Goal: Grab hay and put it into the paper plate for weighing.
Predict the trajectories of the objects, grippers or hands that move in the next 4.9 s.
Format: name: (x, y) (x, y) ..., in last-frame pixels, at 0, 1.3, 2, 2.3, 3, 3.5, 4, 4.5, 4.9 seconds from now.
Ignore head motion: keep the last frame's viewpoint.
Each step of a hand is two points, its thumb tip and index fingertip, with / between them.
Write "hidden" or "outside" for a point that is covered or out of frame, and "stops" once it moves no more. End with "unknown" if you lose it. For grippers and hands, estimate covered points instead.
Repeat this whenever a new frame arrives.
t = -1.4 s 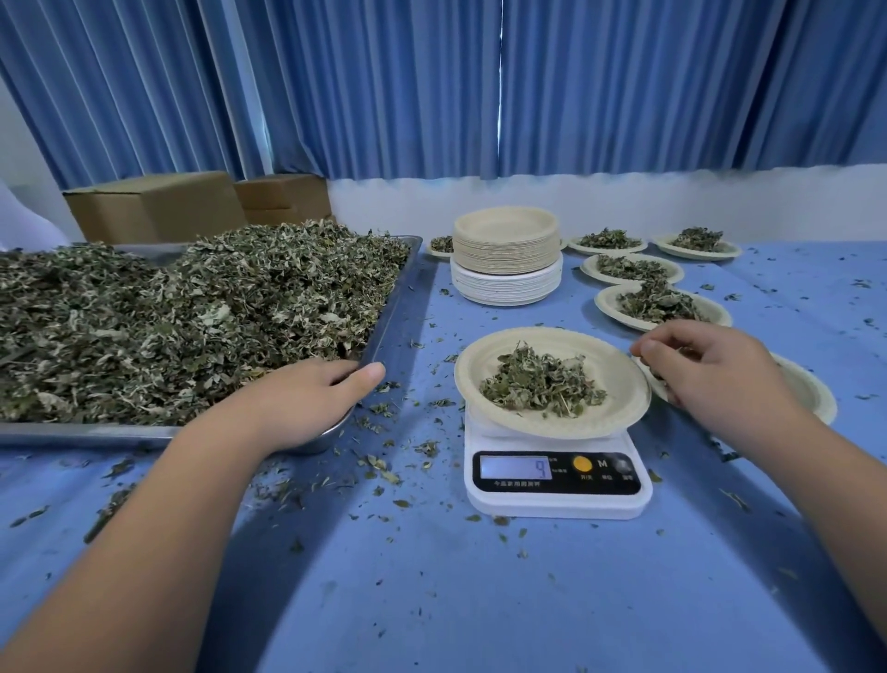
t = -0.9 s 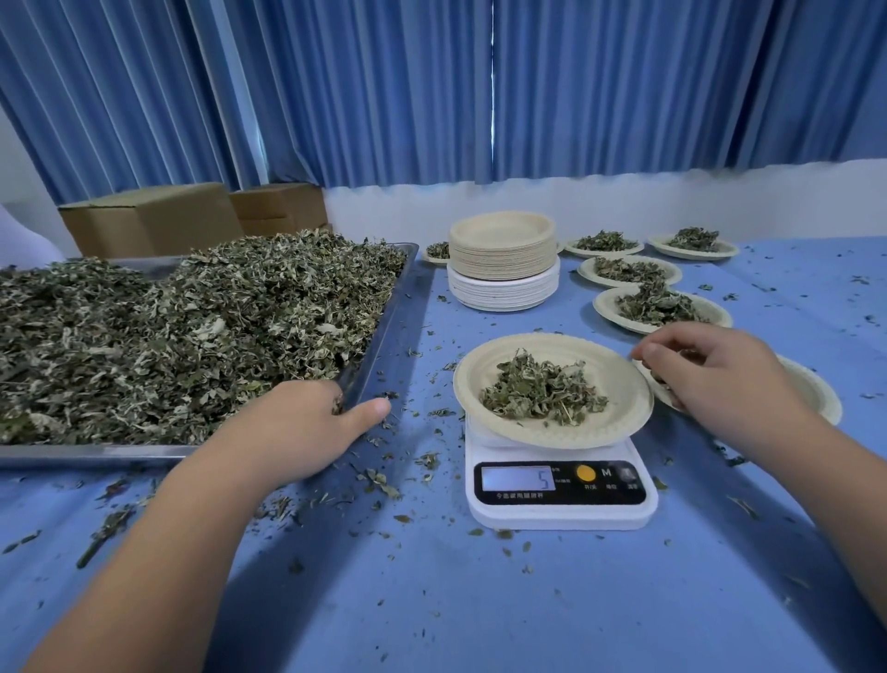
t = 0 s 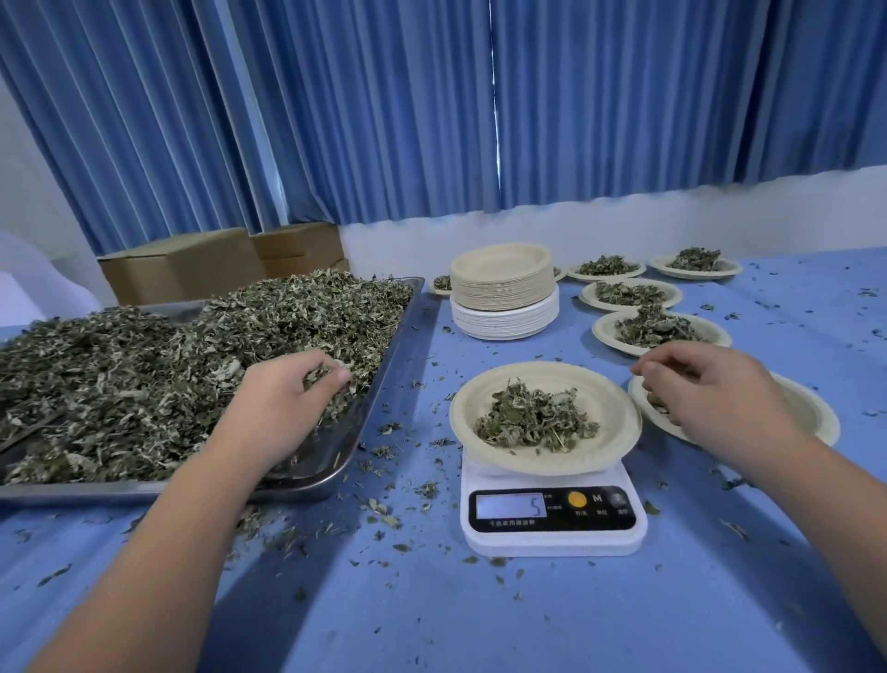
handful of dried hay: (320, 377) (537, 407) (537, 407) (537, 407) hidden hidden hidden hidden hidden
pinch of dried hay: hidden hidden hidden hidden (546, 381) (521, 352) (326, 368) hidden hidden
left hand: (346, 368)/(346, 378) (458, 322)/(462, 333) (453, 380)/(440, 365) (454, 371)/(457, 356) (566, 391)/(571, 376) (515, 342)/(539, 343) (327, 353)/(338, 348) (483, 383)/(490, 374) (542, 413)/(543, 386)
right hand: (646, 364)/(628, 365) (642, 362)/(629, 376) (635, 372)/(638, 412) (637, 373)/(628, 388) (641, 364)/(632, 382) (640, 363)/(630, 383) stops

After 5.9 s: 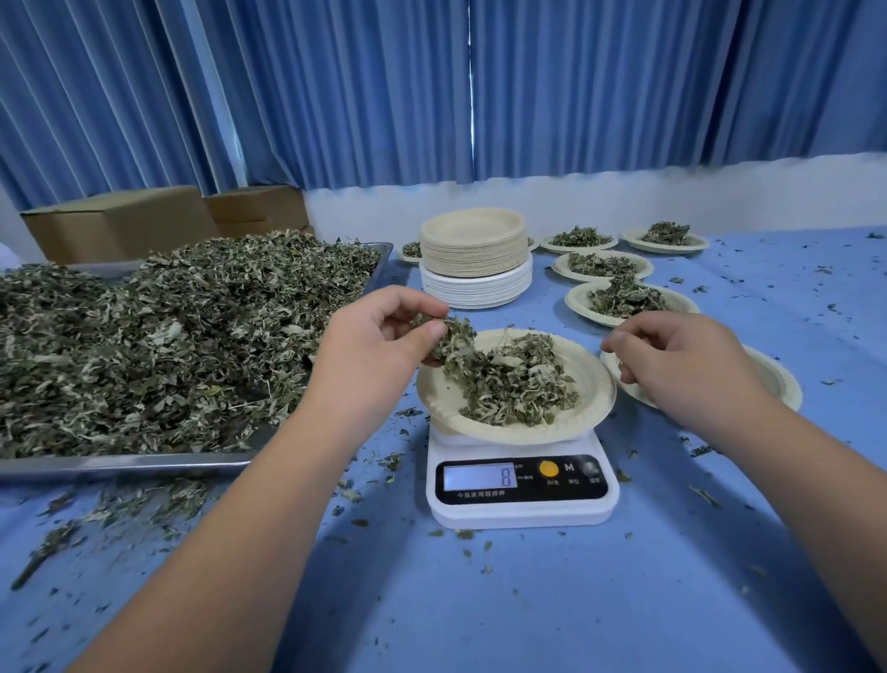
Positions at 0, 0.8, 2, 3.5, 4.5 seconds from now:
small clump of dried hay: (449, 340) (374, 302) hidden hidden hidden
left hand: (441, 329)/(449, 313) (372, 299)/(387, 289) (415, 322)/(424, 322) (458, 329)/(479, 294) (287, 375)/(319, 355)

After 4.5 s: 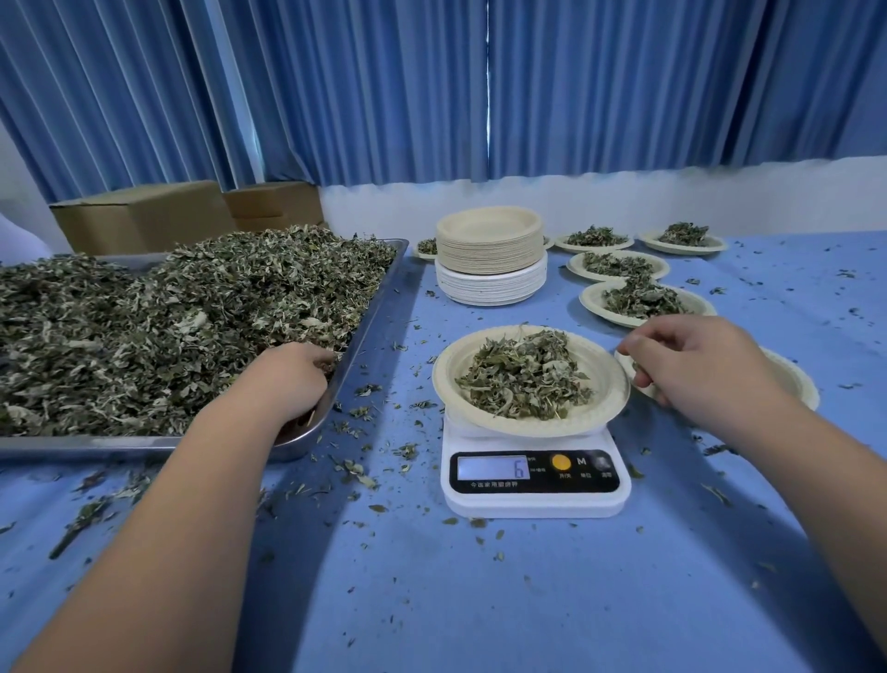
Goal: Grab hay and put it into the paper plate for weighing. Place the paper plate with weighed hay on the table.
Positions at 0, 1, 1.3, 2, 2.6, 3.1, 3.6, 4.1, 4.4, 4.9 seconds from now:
beige paper plate: (531, 380) (531, 380) (531, 380) (531, 380) (531, 380) (531, 380) (533, 380) (589, 319) (666, 270) (768, 295)
pinch of dried hay: (327, 364) (320, 356) (319, 315) (520, 366) (520, 366) (520, 366) hidden hidden hidden hidden
left hand: (306, 366)/(337, 347) (298, 362)/(325, 352) (314, 316)/(325, 306) (498, 316)/(516, 286) (380, 332)/(378, 318) (403, 329)/(411, 319) (443, 334)/(423, 387) (484, 298)/(506, 312) (558, 232)/(579, 240) (557, 255)/(574, 261)
right hand: (630, 338)/(620, 360) (630, 339)/(620, 359) (630, 340)/(620, 360) (629, 339)/(618, 361) (630, 340)/(618, 359) (629, 337)/(618, 359) (614, 353)/(621, 387) (663, 316)/(648, 307) (742, 297)/(734, 289) (820, 302)/(815, 300)

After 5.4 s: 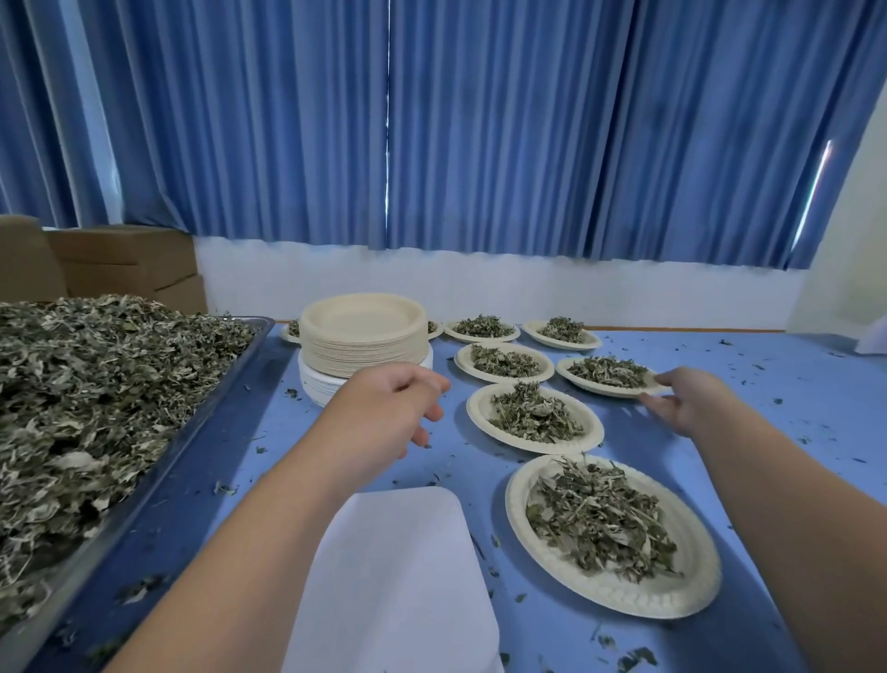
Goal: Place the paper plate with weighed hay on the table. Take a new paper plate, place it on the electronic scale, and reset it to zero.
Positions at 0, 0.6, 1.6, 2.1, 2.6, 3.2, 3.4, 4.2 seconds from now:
beige paper plate: (363, 318) (363, 318) (363, 318) (363, 318) (358, 316) (351, 305) (341, 335) (366, 594)
left hand: (427, 379)/(453, 380) (433, 379)/(457, 381) (252, 492)/(271, 515) (241, 484)/(263, 497) (243, 487)/(265, 500) (246, 488)/(265, 502) (248, 487)/(267, 504) (224, 494)/(260, 477)
right hand: (655, 384)/(663, 382) (625, 389)/(621, 389) (374, 353)/(365, 342) (373, 335)/(368, 342) (383, 337)/(369, 339) (375, 333)/(366, 336) (382, 391)/(368, 392) (451, 672)/outside

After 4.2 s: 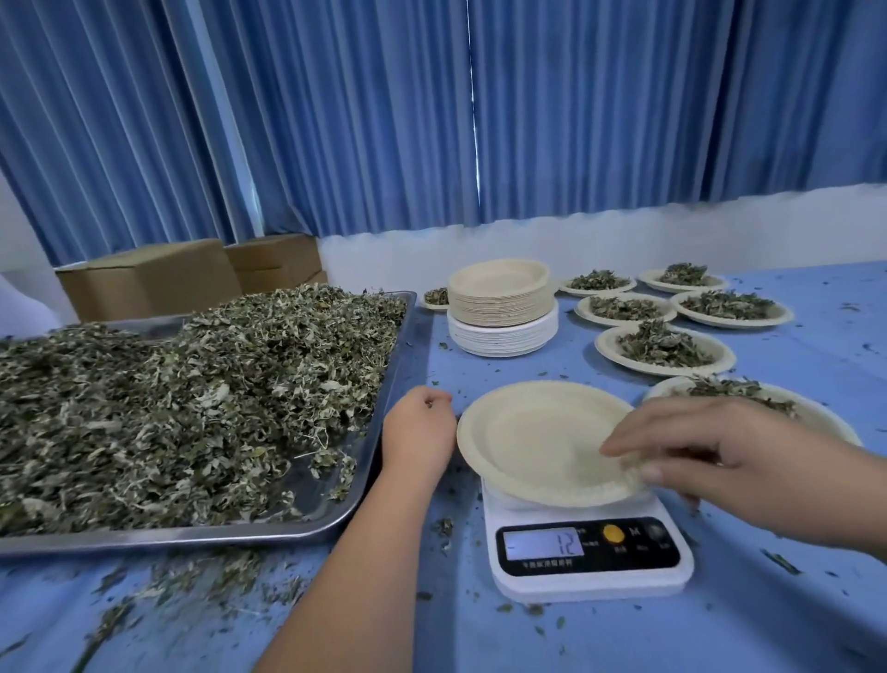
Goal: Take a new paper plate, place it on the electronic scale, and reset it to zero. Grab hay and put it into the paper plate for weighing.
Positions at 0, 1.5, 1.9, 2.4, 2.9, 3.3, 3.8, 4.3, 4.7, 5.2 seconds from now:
handful of dried hay: hidden (329, 445) (347, 367) (557, 423) (566, 428) stops
small handful of dried hay: hidden hidden hidden hidden hidden hidden hidden (345, 459) (341, 447) (381, 357)
left hand: (432, 400)/(450, 392) (339, 463)/(358, 445) (364, 368)/(387, 356) (605, 372)/(605, 351) (387, 379)/(386, 384) (354, 429)/(326, 435) (362, 426)/(327, 449) (390, 450)/(342, 495) (379, 434)/(338, 476) (413, 329)/(409, 371)
right hand: (627, 468)/(598, 474) (657, 383)/(649, 416) (662, 383)/(653, 418) (660, 382)/(651, 413) (657, 383)/(652, 416) (657, 387)/(653, 420) (667, 383)/(658, 419) stops

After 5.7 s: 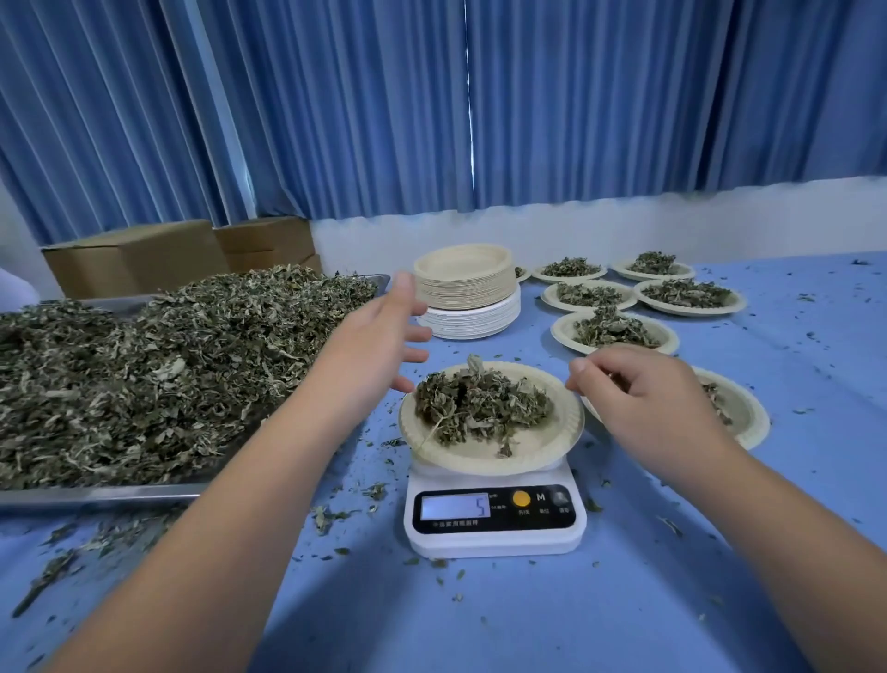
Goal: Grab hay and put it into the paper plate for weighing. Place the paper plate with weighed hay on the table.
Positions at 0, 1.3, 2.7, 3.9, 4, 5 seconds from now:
beige paper plate: (491, 418) (498, 416) (778, 357) (746, 334) stops
handful of dried hay: (502, 405) (504, 405) (775, 346) (740, 327) stops
small handful of dried hay: (450, 400) (450, 400) (744, 340) (718, 324) (718, 324) hidden
left hand: (402, 266)/(431, 307) (407, 373)/(400, 426) (420, 350)/(439, 350) (410, 366)/(424, 365) (409, 369)/(421, 372) (398, 372)/(413, 374)
right hand: (574, 362)/(566, 393) (569, 389)/(566, 412) (843, 375)/(844, 374) (785, 356)/(776, 352) (747, 338)/(742, 338) (472, 265)/(458, 277)

